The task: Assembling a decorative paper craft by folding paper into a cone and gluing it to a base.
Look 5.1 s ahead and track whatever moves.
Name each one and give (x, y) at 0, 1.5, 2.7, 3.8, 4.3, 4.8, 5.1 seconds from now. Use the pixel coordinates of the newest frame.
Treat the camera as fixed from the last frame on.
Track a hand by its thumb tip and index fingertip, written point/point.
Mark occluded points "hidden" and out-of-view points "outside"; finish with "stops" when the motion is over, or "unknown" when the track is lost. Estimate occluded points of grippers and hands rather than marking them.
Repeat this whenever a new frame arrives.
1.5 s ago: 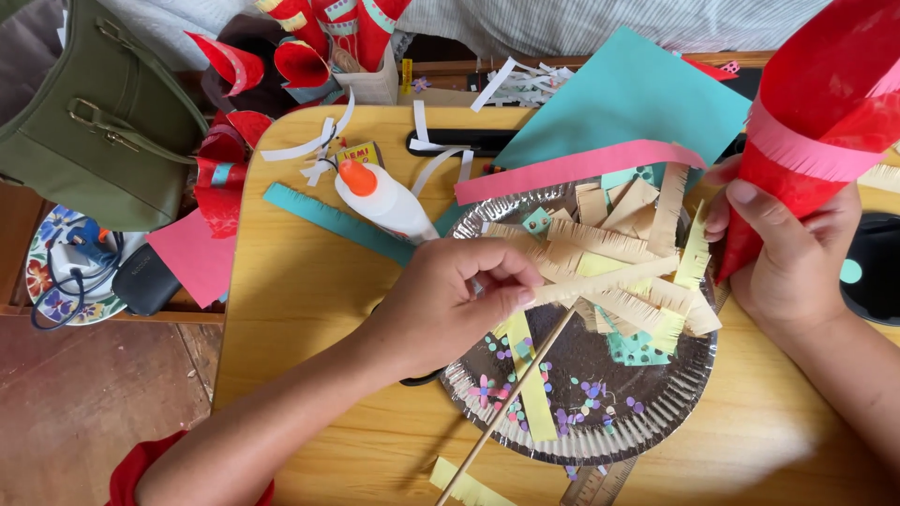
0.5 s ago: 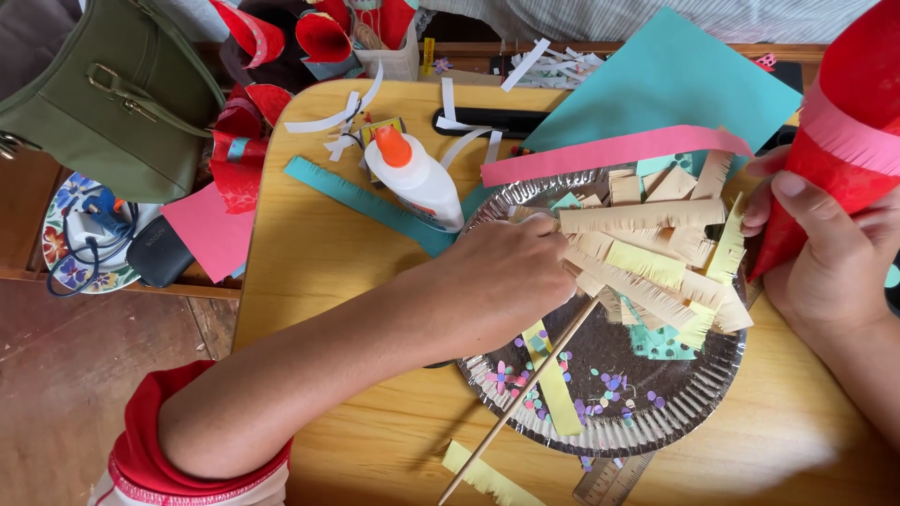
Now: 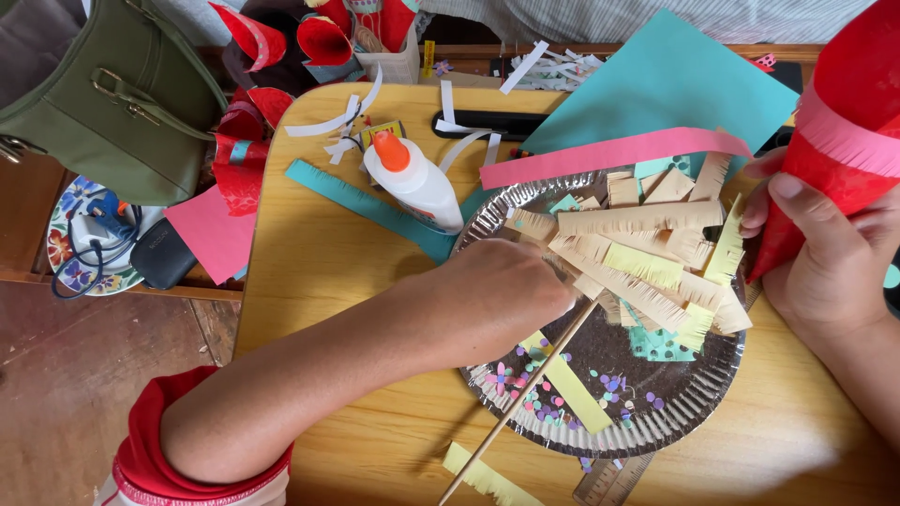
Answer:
red paper cone with pink fringe: (840, 134) (852, 141) (843, 144) (840, 161) (845, 164) (837, 167) (843, 163)
long yellow paper strip: (565, 379) (699, 232) stops
yellow fringed paper strip: (491, 478) (491, 478) (750, 284) (614, 198) stops
beige fringed paper strip: hidden hidden hidden hidden (741, 215) (643, 196) (643, 196)
wooden skewer: (517, 401) (517, 401) (517, 401) (517, 401) (517, 401) (581, 363) (532, 381)
left hand: (501, 289)/(515, 319) (608, 357)/(597, 368) (673, 257)/(672, 274) outside (653, 241)/(666, 226) (603, 438)/(570, 449) (570, 452)/(544, 456)
right hand: (780, 180)/(783, 174) (780, 183)/(778, 179) (774, 179)/(758, 181) (772, 179)/(776, 172) (776, 183)/(776, 181) (778, 182)/(782, 181) (786, 186)/(790, 178)

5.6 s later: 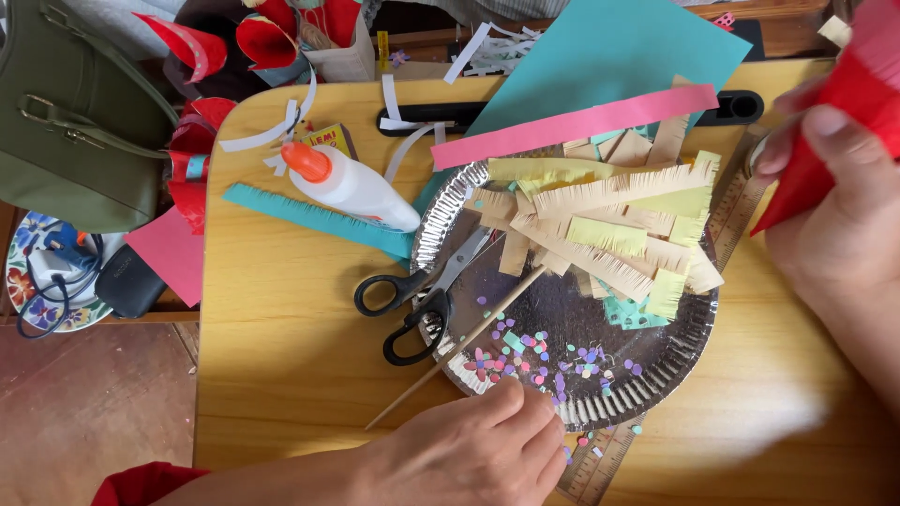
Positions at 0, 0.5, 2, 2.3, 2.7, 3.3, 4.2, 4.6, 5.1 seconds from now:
red paper cone with pink fringe: (851, 105) (801, 134) (719, 134) (691, 135) (676, 144) (660, 156) (650, 166) (637, 163) (641, 221)
white glue bottle with orange cap: (352, 187) (352, 187) (352, 187) (352, 187) (350, 224) outside outside outside (568, 6)
silver foil plate: (564, 285) (562, 259) (567, 273) stops
left hand: (558, 445)/(522, 441) (565, 409)/(526, 419) (227, 305)/(184, 229) (230, 154)/(323, 135) (274, 150)/(366, 185) (307, 34)/outside outside outside (638, 106)/(619, 62)
right hand: (819, 122)/(809, 102) (763, 184)/(720, 166) (663, 239)/(643, 197) (662, 240)/(635, 182) (697, 219)/(638, 167) (672, 216)/(646, 152) (662, 219)/(633, 151) (663, 232)/(638, 122) (639, 226)/(620, 142)

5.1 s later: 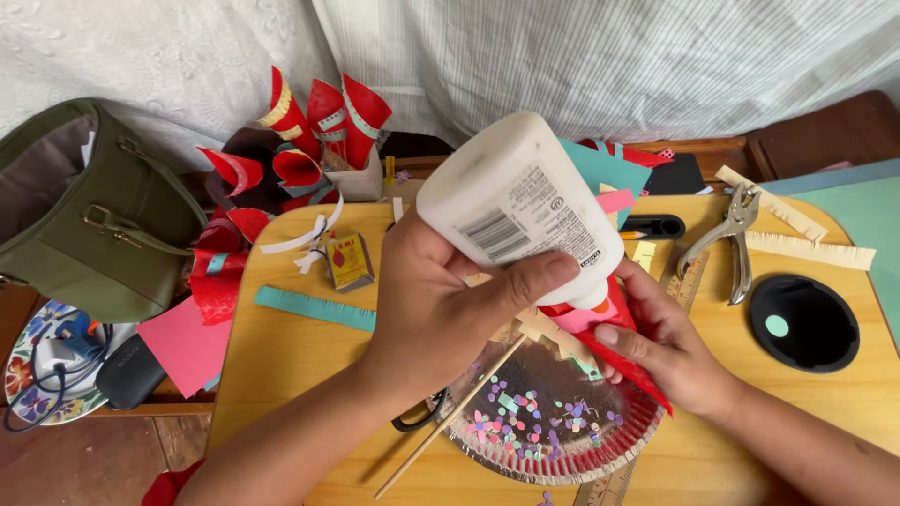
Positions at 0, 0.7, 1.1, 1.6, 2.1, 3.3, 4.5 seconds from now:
red paper cone with pink fringe: (602, 326) (613, 327) (616, 328) (620, 327) (607, 288) (543, 267) (544, 279)
white glue bottle with orange cap: (523, 211) (542, 234) (547, 243) (553, 252) (486, 191) (427, 141) (450, 152)
left hand: (566, 267)/(557, 237) (592, 290)/(573, 233) (592, 298)/(558, 217) (599, 306)/(556, 226) (486, 199)/(468, 146) (498, 211)/(463, 145) (517, 225)/(479, 154)
right hand: (600, 331)/(581, 264) (598, 332)/(582, 268) (597, 329)/(580, 263) (597, 327)/(579, 275) (622, 324)/(596, 256) (502, 300)/(526, 221) (503, 313)/(519, 236)

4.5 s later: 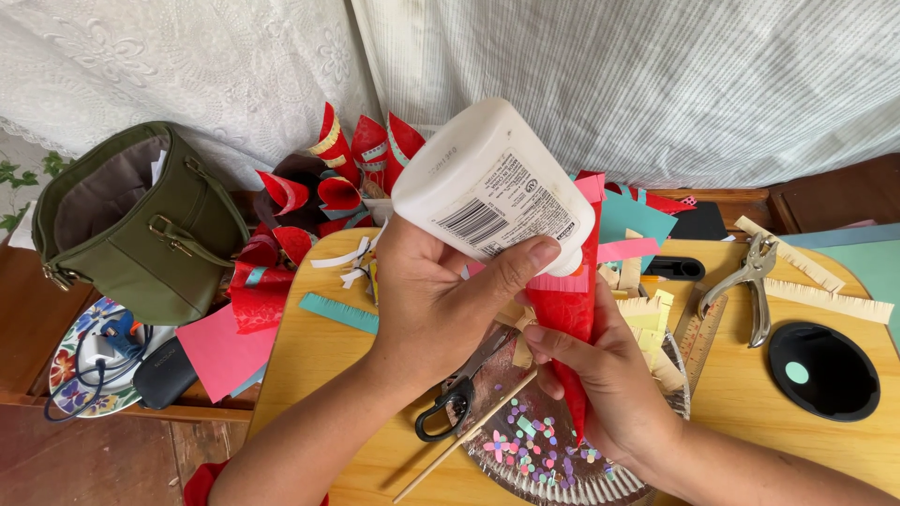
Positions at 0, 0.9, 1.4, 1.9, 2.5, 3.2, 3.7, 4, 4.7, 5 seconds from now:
white glue bottle with orange cap: (495, 190) (501, 196) (498, 193) (471, 183) (487, 183) (487, 183) (488, 184) (489, 185) (494, 188) (498, 193)
left hand: (548, 252)/(519, 193) (551, 254)/(528, 201) (550, 251)/(530, 198) (471, 175)/(468, 154) (531, 229)/(486, 162) (532, 229)/(488, 172) (530, 230)/(490, 171) (533, 230)/(490, 172) (538, 236)/(493, 170) (544, 245)/(509, 189)

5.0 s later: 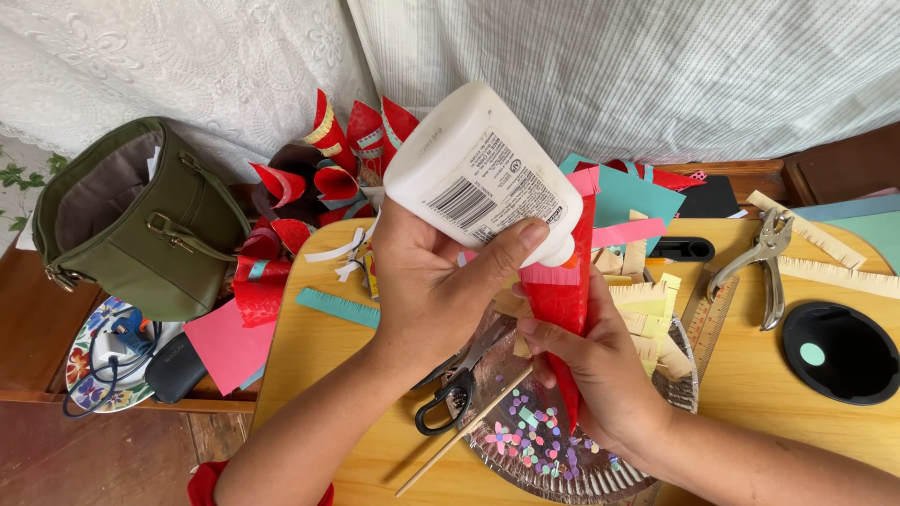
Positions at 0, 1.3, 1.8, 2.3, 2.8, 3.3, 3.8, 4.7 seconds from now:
red paper cone with pink fringe: (561, 295) (564, 292) (564, 293) (561, 287) (565, 283) (566, 284) (564, 285) (570, 276)
white glue bottle with orange cap: (484, 177) (481, 175) (487, 180) (451, 161) (456, 163) (476, 176) (475, 177) (444, 159)
left hand: (534, 232)/(495, 173) (534, 231)/(485, 159) (536, 232)/(482, 155) (501, 202)/(468, 164) (514, 220)/(457, 152) (530, 232)/(478, 161) (529, 233)/(475, 163) (501, 212)/(445, 147)
right hand: (521, 326)/(542, 263) (526, 318)/(540, 267) (524, 321)/(542, 265) (528, 319)/(539, 291) (526, 320)/(534, 293) (523, 319)/(522, 299) (523, 320)/(529, 296) (533, 304)/(547, 265)

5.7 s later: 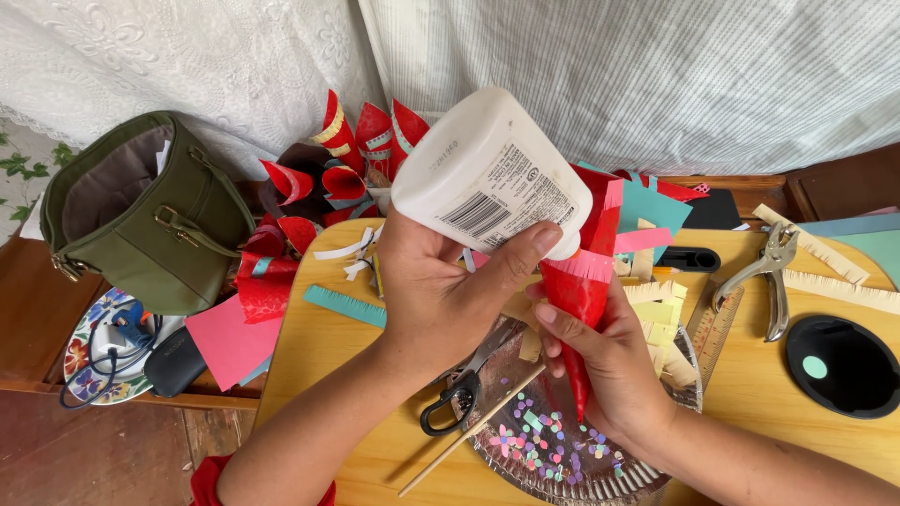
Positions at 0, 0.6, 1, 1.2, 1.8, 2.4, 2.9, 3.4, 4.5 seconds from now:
red paper cone with pink fringe: (579, 285) (563, 277) (565, 284) (565, 285) (566, 287) (561, 281) (563, 284) (565, 286) (562, 270)
white glue bottle with orange cap: (494, 177) (444, 147) (475, 165) (479, 169) (491, 174) (430, 141) (467, 162) (482, 171) (429, 137)
left hand: (547, 235)/(513, 181) (491, 186)/(446, 140) (533, 225)/(481, 160) (537, 228)/(481, 154) (544, 230)/(489, 157) (477, 183)/(434, 126) (530, 223)/(476, 153) (540, 230)/(489, 158) (486, 184)/(438, 126)
right hand: (542, 310)/(557, 270) (540, 312)/(540, 281) (537, 314)/(539, 283) (536, 315)/(540, 285) (535, 317)/(543, 292) (536, 317)/(525, 313) (534, 320)/(529, 316) (531, 320)/(524, 320) (541, 304)/(544, 297)

